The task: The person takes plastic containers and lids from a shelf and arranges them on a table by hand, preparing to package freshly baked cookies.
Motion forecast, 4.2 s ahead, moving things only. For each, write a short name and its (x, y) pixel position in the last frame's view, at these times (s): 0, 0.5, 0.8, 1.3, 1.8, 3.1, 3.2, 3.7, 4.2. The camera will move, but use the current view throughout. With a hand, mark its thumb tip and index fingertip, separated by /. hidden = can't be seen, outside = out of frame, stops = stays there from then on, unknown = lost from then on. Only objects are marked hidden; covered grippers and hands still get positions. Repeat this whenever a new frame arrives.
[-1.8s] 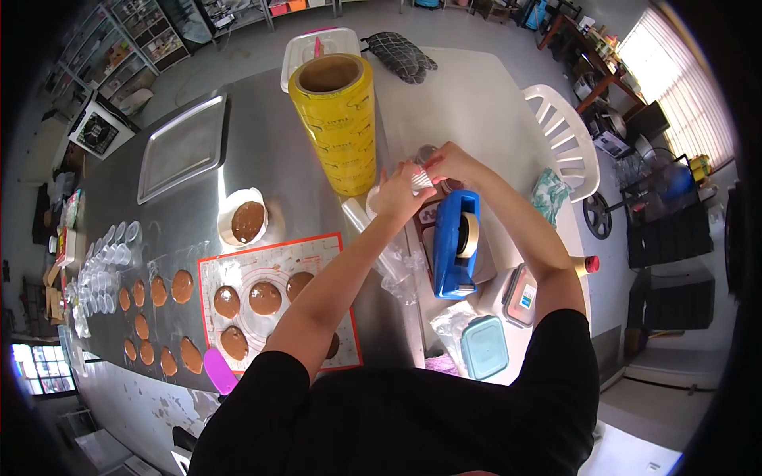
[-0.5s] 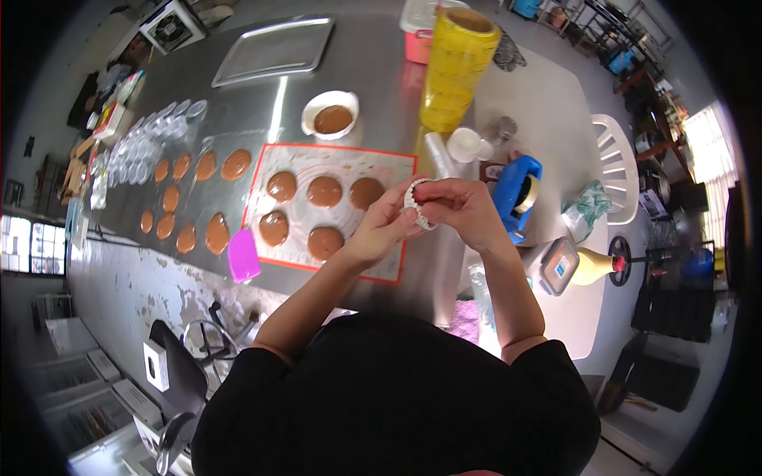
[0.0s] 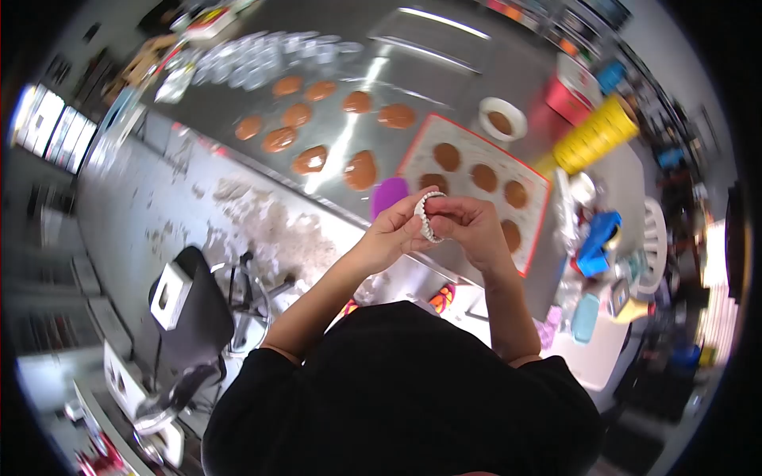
stack of white paper cupcake liners: (429, 217) (229, 201) (206, 153) (195, 104) (183, 90) (211, 58) (211, 59) (215, 59) (212, 69)
white paper cupcake liner: hidden hidden hidden (202, 94) (268, 55) stops
white paper cupcake liner: hidden hidden hidden hidden hidden hidden hidden (219, 58) (247, 51)
left hand: (419, 214)/(432, 187) (223, 200)/(237, 182) (210, 154)/(213, 141) (191, 97)/(202, 96) (185, 81)/(193, 84) (217, 49)/(222, 53) (217, 49)/(223, 54) (209, 62)/(227, 57) (207, 68)/(220, 64)
right hand: (434, 222)/(428, 204) (228, 203)/(224, 192) (211, 157)/(209, 147) (202, 90)/(203, 87) (256, 61)/(259, 56) (208, 60)/(211, 58) (208, 60)/(211, 58) (214, 60)/(217, 59) (240, 58)/(241, 54)

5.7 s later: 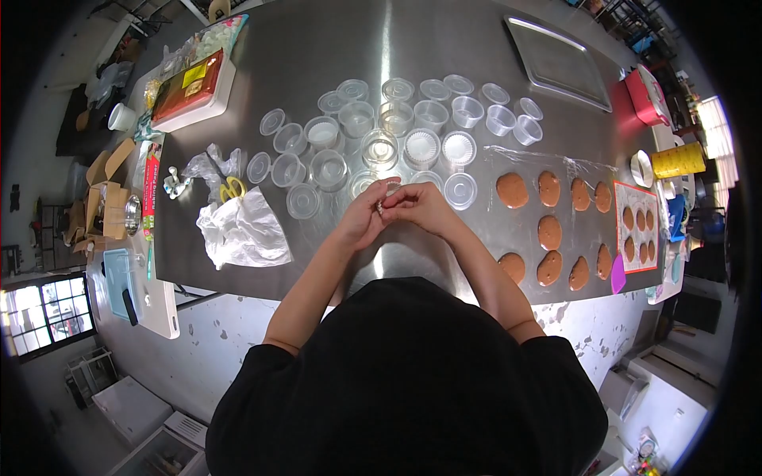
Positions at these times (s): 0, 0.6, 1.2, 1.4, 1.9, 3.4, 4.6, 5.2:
stack of white paper cupcake liners: (387, 202) (376, 196) (352, 204) (351, 205) (351, 205) (303, 214) (287, 218) (291, 219)
white paper cupcake liner: hidden (380, 190) (378, 146) stops
white paper cupcake liner: hidden hidden hidden hidden hidden (303, 191) (306, 169) (306, 169)
left hand: (382, 184)/(398, 181) (377, 204)/(384, 178) (348, 212)/(351, 186) (345, 209)/(349, 185) (341, 201)/(349, 184) (302, 225)/(304, 196) (278, 205)/(292, 194) (281, 205)/(300, 197)
right hand: (387, 215)/(386, 206) (382, 206)/(379, 199) (376, 167)/(371, 160) (368, 169)/(369, 155) (363, 167)/(374, 146) (314, 204)/(313, 198) (287, 233)/(287, 223) (295, 229)/(293, 222)

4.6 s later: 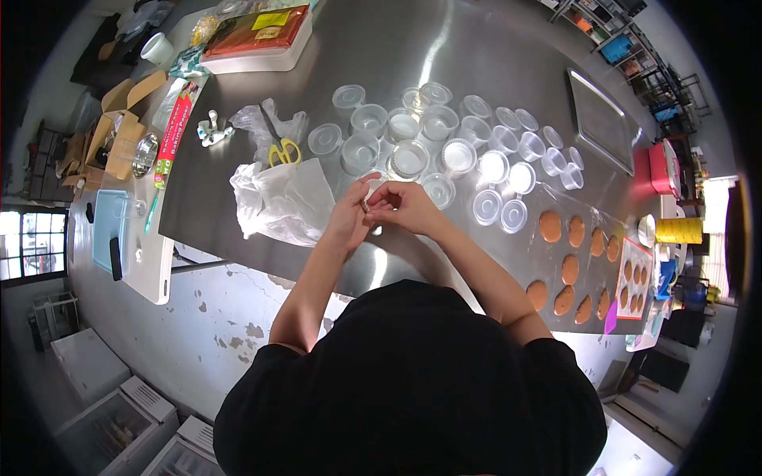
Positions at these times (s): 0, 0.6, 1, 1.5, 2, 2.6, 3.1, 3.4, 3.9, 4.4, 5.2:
stack of white paper cupcake liners: (370, 200) (375, 203) (362, 194) (324, 197) (335, 192) (349, 183) (366, 180) (359, 170) (337, 176) (347, 172) (412, 180)
white paper cupcake liner: hidden hidden (366, 188) (359, 153) stops
white paper cupcake liner: hidden hidden hidden hidden hidden hidden hidden (362, 166) (364, 120) (367, 119) (371, 120)
left hand: (362, 184)/(377, 177) (368, 185)/(389, 182) (362, 205)/(366, 173) (320, 205)/(317, 176) (328, 192)/(330, 171) (337, 169)/(353, 161) (355, 161)/(374, 157) (360, 178)/(365, 151) (333, 182)/(333, 156) (335, 168)/(344, 151) (406, 161)/(424, 159)
right hand: (372, 216)/(372, 206) (378, 214)/(376, 207) (372, 199)/(370, 194) (365, 170)/(359, 165) (349, 175)/(359, 158) (352, 197)/(352, 190) (367, 188)/(366, 183) (366, 178)/(362, 170) (370, 126)/(365, 121) (358, 130)/(363, 121) (413, 185)/(410, 179)

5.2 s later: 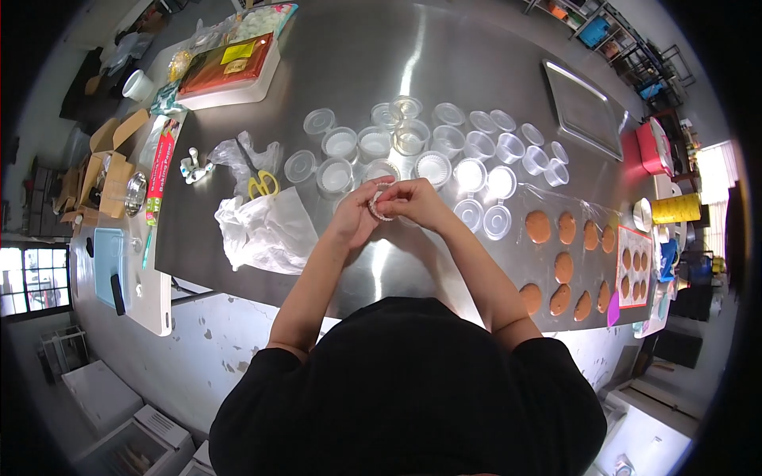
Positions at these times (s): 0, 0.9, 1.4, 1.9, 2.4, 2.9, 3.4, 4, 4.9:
stack of white paper cupcake liners: (381, 202) (374, 198) (381, 202) (409, 211) (417, 210) (413, 219) (412, 218) (449, 242) (457, 242)
white paper cupcake liner: hidden hidden hidden hidden (417, 202) (449, 136) stops
left hand: (372, 185)/(392, 180) (368, 208)/(375, 179) (370, 193)/(382, 179) (407, 196)/(421, 188) (414, 220)/(428, 191) (408, 227)/(418, 200) (406, 213)/(418, 198) (451, 221)/(466, 221) (454, 247)/(460, 221)
right hand: (381, 208)/(379, 202) (418, 137)/(410, 132) (391, 188)/(389, 180) (410, 216)/(409, 210) (421, 219)/(416, 207) (461, 133)/(457, 125) (439, 175)/(435, 167) (451, 249)/(449, 242) (510, 157)/(507, 149)

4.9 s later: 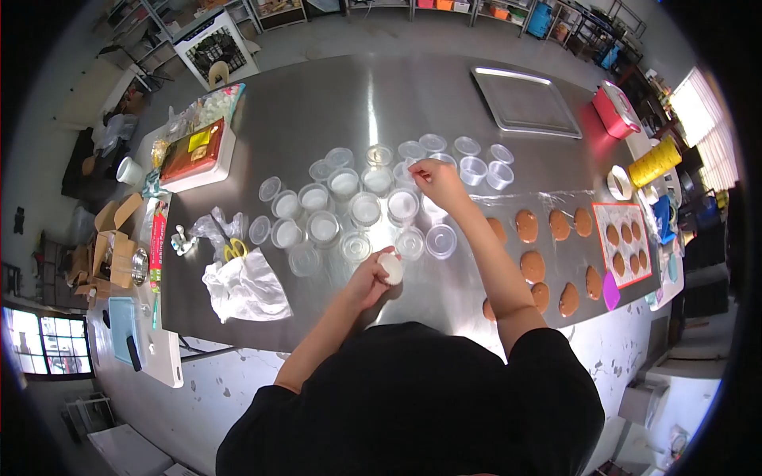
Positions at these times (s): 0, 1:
stack of white paper cupcake liners: (391, 269) (378, 252)
left hand: (384, 274)/(392, 249) (374, 260)/(382, 235)
right hand: (415, 177)/(411, 171) (373, 189)/(375, 176)

